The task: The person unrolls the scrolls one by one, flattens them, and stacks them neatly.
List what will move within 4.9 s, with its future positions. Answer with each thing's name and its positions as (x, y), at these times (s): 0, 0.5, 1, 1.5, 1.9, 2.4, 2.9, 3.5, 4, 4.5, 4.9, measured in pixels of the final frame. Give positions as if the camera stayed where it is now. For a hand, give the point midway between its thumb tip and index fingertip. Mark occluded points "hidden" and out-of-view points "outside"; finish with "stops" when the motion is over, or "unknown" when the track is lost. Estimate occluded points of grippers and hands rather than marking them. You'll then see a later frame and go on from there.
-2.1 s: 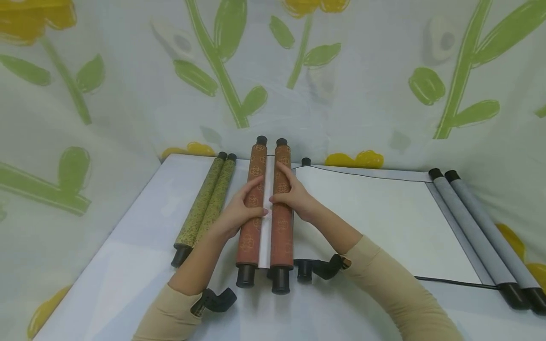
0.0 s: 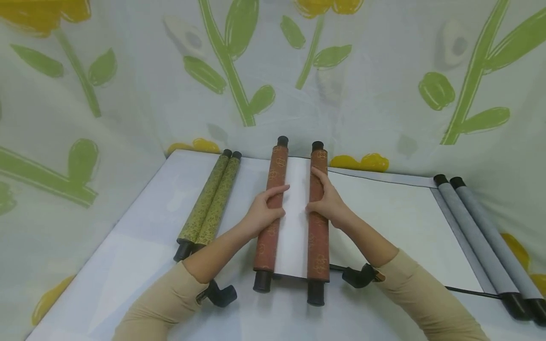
red-brown patterned scroll: (295, 217) (301, 217) (304, 216) (307, 216) (306, 216) (310, 218) (310, 216) (313, 215) (312, 214) (314, 217) (315, 218)
left hand: (285, 199) (291, 199) (284, 199) (289, 200) (282, 197) (284, 199) (278, 196) (279, 198) (274, 196) (276, 196) (269, 193)
right hand: (309, 188) (314, 189) (327, 187) (330, 185) (334, 186) (341, 187) (343, 188) (349, 188) (352, 187) (355, 188) (357, 191)

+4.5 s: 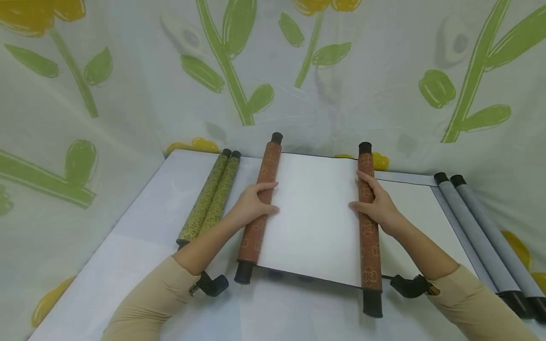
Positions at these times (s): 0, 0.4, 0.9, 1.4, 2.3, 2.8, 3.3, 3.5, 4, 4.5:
left hand: (276, 196) (268, 192) (271, 196) (265, 196) (262, 201) (256, 197) (256, 196) (254, 196) (247, 194) (246, 198)
right hand: (355, 188) (356, 190) (358, 192) (360, 194) (365, 194) (373, 195) (376, 194) (377, 194) (384, 193) unknown

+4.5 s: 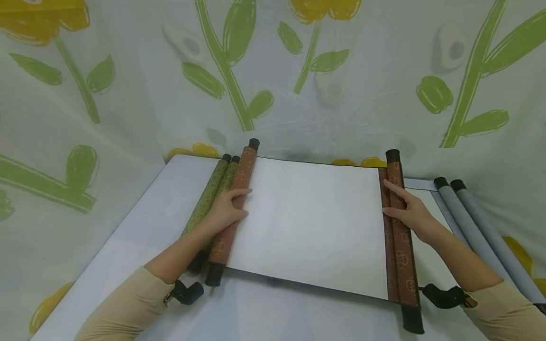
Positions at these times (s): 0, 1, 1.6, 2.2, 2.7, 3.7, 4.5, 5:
red-brown patterned scroll: (313, 224) (316, 226) (315, 225) (316, 227) (317, 226) (320, 225) (325, 227) (330, 227)

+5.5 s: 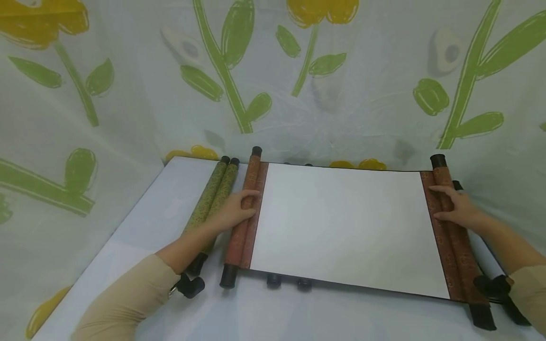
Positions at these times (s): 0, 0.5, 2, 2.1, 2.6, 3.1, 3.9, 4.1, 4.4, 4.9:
red-brown patterned scroll: (343, 226) (355, 228) stops
left hand: (255, 202) (269, 203) (257, 195) (255, 192) (247, 189) (238, 186) (215, 196) (213, 204) stops
right hand: (432, 200) (439, 203) (429, 203) (427, 201) (412, 196) (382, 195) (331, 194) (320, 195) (303, 199) (280, 200)

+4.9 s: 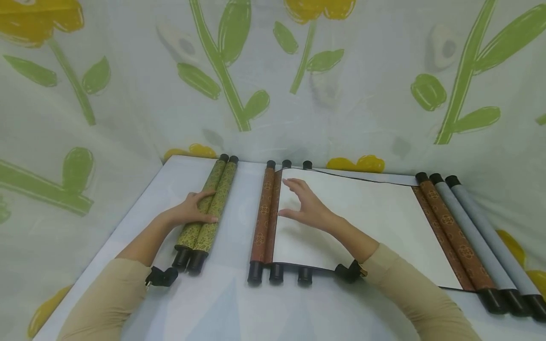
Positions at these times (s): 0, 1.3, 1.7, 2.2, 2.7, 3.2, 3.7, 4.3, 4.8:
green patterned scroll: (208, 207) (209, 209) (215, 210) (222, 212) (227, 210) (240, 207) (257, 210) (273, 211) (278, 212)
left hand: (213, 206) (216, 205) (220, 206) (226, 209) (231, 207) (244, 204) (258, 204) (265, 203) (275, 204)
right hand: (279, 197) (234, 195) (231, 197) (229, 196) (228, 193) (235, 187) (254, 187) (277, 187) (278, 191)

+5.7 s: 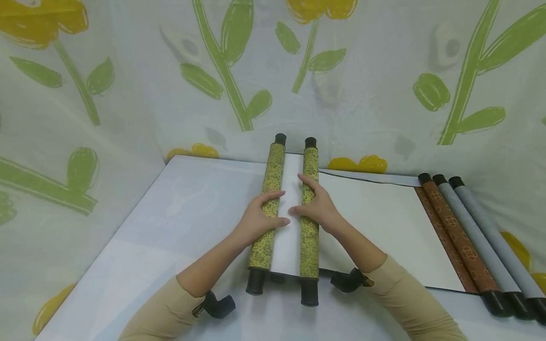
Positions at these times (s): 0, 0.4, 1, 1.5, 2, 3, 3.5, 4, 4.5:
green patterned scroll: (289, 214) (292, 215) (298, 216) (300, 216) (300, 219) (303, 220) (307, 222) (310, 223) (312, 225)
left hand: (285, 206) (286, 208) (280, 207) (283, 208) (276, 207) (277, 207) (279, 208) (275, 209) (268, 205)
right hand: (293, 192) (298, 193) (314, 191) (314, 191) (324, 192) (327, 193) (331, 196) (339, 197) (349, 196)

